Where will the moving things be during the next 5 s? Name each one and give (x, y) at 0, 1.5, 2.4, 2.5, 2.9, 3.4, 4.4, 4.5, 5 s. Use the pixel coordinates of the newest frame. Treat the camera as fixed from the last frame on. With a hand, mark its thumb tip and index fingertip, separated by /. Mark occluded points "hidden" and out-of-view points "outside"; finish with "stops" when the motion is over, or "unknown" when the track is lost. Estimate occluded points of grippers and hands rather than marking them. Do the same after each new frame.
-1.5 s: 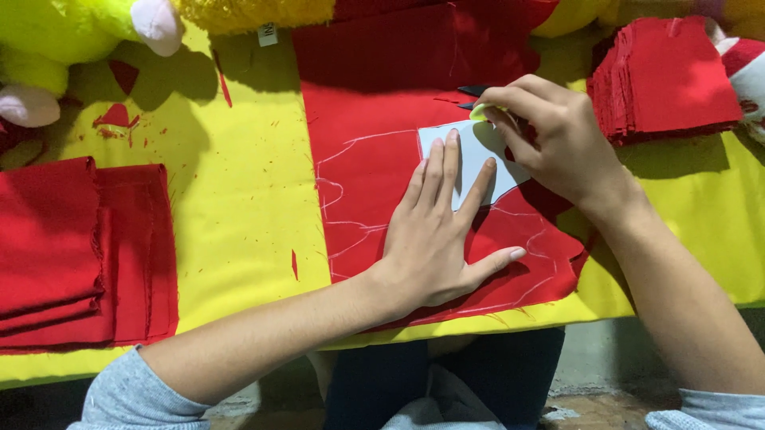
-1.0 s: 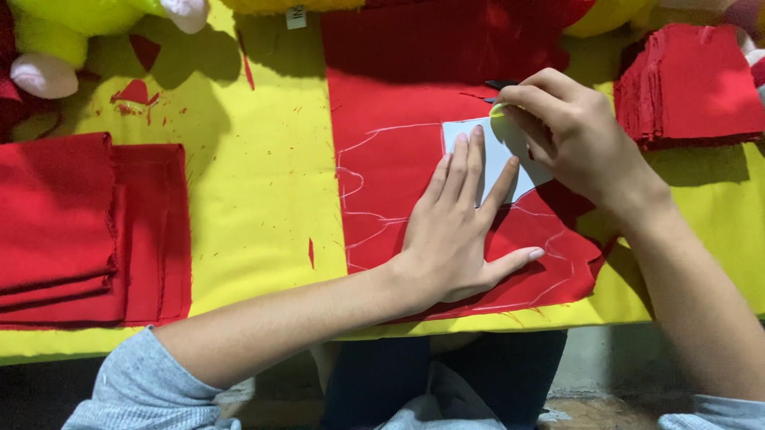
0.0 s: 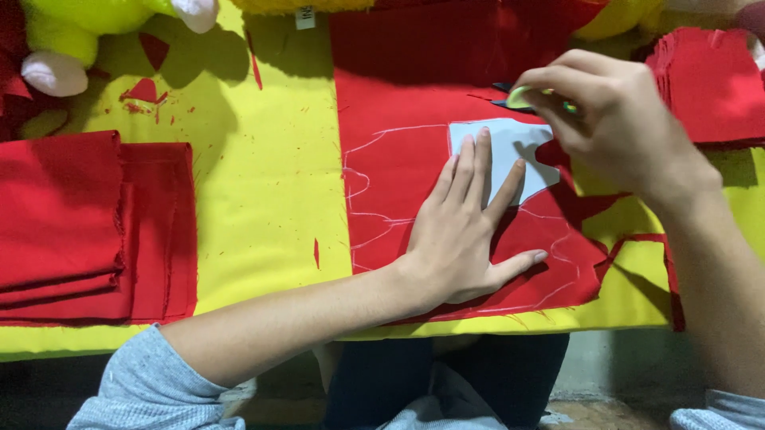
yellow-green tailor's chalk: (518, 98) (510, 107) (500, 112) (508, 110) (523, 101) (515, 108) (549, 116) (550, 116) (568, 110)
right hand: (533, 96)/(524, 82) (517, 107)/(505, 89) (510, 122)/(499, 90) (520, 118)/(509, 90) (526, 93)/(517, 76) (520, 106)/(510, 92) (562, 123)/(545, 98) (562, 123)/(544, 99) (580, 93)/(565, 92)

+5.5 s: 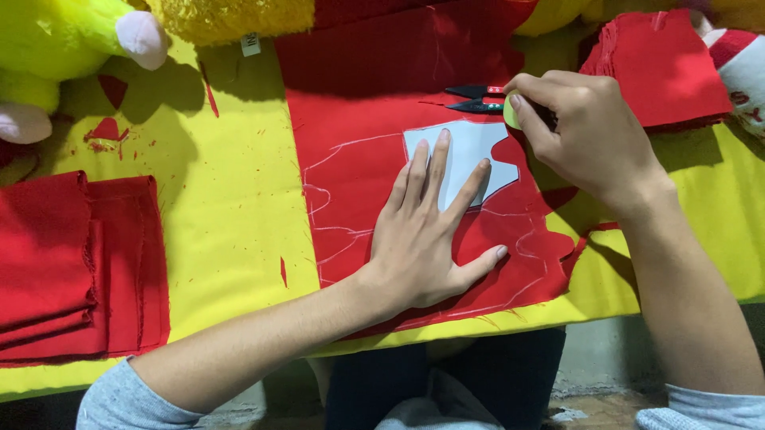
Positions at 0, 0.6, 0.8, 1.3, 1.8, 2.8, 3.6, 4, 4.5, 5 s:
yellow-green tailor's chalk: (512, 112) (510, 112) (501, 111) (492, 116) (507, 113) (510, 117) (515, 127) (509, 135) hidden hidden
right hand: (515, 96)/(509, 101) (508, 99)/(506, 98) (502, 115)/(501, 94) (503, 116)/(488, 105) (504, 104)/(502, 95) (515, 101)/(513, 114) (522, 128)/(512, 115) (517, 142)/(504, 121) (500, 164)/(484, 149) (516, 156)/(509, 141)

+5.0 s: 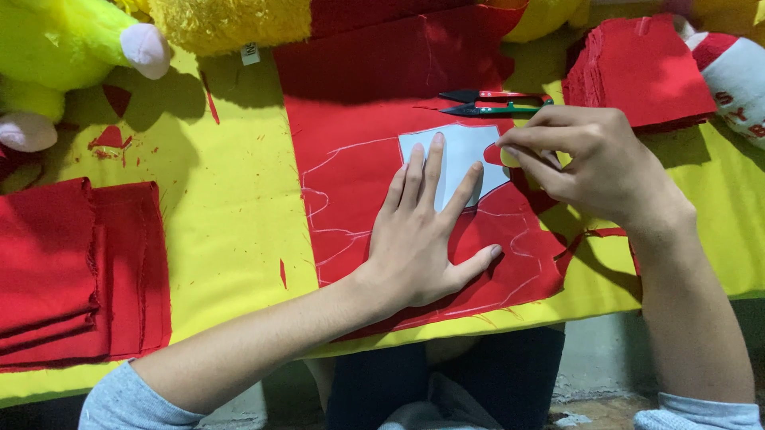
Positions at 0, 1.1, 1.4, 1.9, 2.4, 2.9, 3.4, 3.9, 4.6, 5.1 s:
yellow-green tailor's chalk: hidden (495, 157) (492, 154) (503, 143) (507, 145) (502, 154) (493, 156) (488, 154) (502, 150) (496, 153)
right hand: (508, 158)/(500, 144) (497, 158)/(485, 140) (484, 146)/(483, 132) (507, 122)/(504, 122) (501, 137)/(504, 132) (497, 154)/(498, 138) (486, 152)/(484, 137) (484, 136)/(483, 133) (504, 122)/(505, 130) (500, 127)/(502, 133)

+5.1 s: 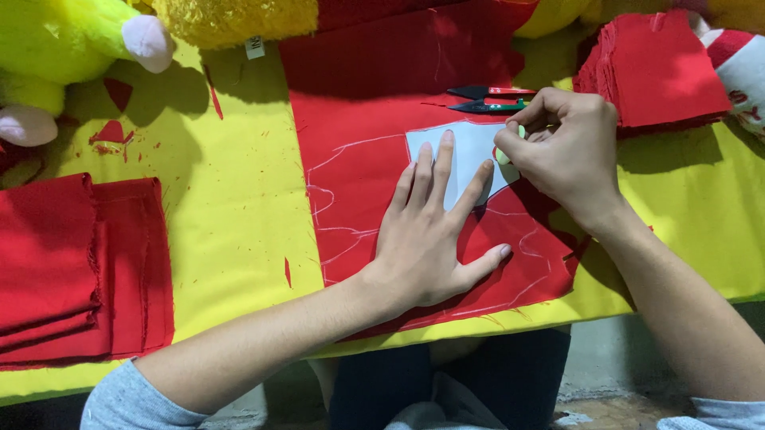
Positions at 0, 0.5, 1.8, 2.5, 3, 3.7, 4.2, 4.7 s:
pale blue paper pattern template: (461, 162) (461, 162) (471, 185) (503, 189) (744, 62) (579, 120) (574, 108) (497, 49)
yellow-green tailor's chalk: (506, 150) (503, 154) (571, 187) hidden hidden hidden hidden hidden
left hand: (508, 250)/(489, 158) (508, 250)/(490, 157) (459, 188)/(445, 145) (502, 194)/(465, 150) (667, 106)/(645, 55) (469, 176)/(443, 140) (481, 274)/(455, 192) (481, 289)/(465, 205)
right hand: (510, 124)/(512, 130) (504, 131)/(505, 135) (592, 168)/(575, 162) (605, 192)/(585, 186) outside/(738, 122) (639, 141)/(627, 160) (623, 137)/(616, 154) (547, 75)/(531, 92)

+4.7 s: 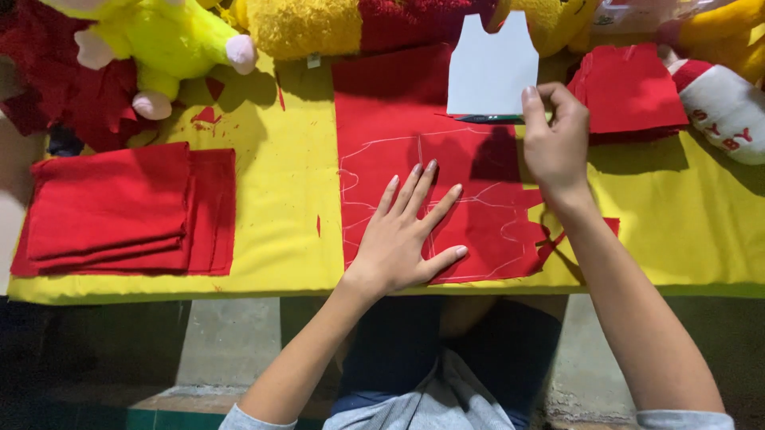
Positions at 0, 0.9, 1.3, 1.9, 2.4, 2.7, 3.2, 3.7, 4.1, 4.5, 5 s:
pale blue paper pattern template: (493, 69) (477, 89) (397, 89) (373, 137) stops
yellow-green tailor's chalk: hidden hidden hidden (438, 98) (431, 109) (426, 119) (429, 118) (423, 116) (426, 107) (424, 106) (424, 144)
red fabric with chalk outlines: (427, 165) (427, 207) (426, 198) stops
left hand: (466, 254)/(460, 188) (440, 220)/(431, 202) (360, 54)/(344, 49) (369, 162)/(380, 138) (369, 155)/(392, 126) (366, 160)/(388, 140) (370, 162)/(377, 140) (374, 171)/(398, 149) stops
right hand: (530, 91)/(519, 103) (518, 92)/(522, 105) (437, 85)/(443, 102) (422, 100)/(422, 84) (422, 108)/(417, 92) (412, 119)/(410, 105) (416, 113)/(412, 105) (426, 109)/(410, 105) (419, 109)/(421, 100) (415, 106)/(415, 101) (425, 134)/(422, 119)

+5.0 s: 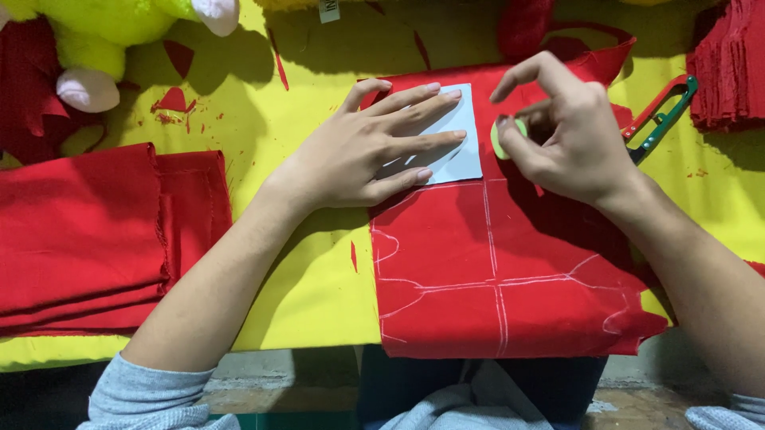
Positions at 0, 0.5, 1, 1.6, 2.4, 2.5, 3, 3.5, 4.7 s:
yellow-green tailor's chalk: (503, 137) (491, 164) (493, 165) (510, 121) (494, 157) (495, 160) (495, 160) (503, 154) (494, 170)
right hand: (504, 122)/(502, 100) (495, 152)/(499, 146) (495, 152)/(501, 147) (517, 97)/(541, 99) (502, 139)/(502, 136) (503, 147)/(503, 140) (503, 141)/(502, 138) (508, 136)/(510, 130) (492, 159)/(497, 142)

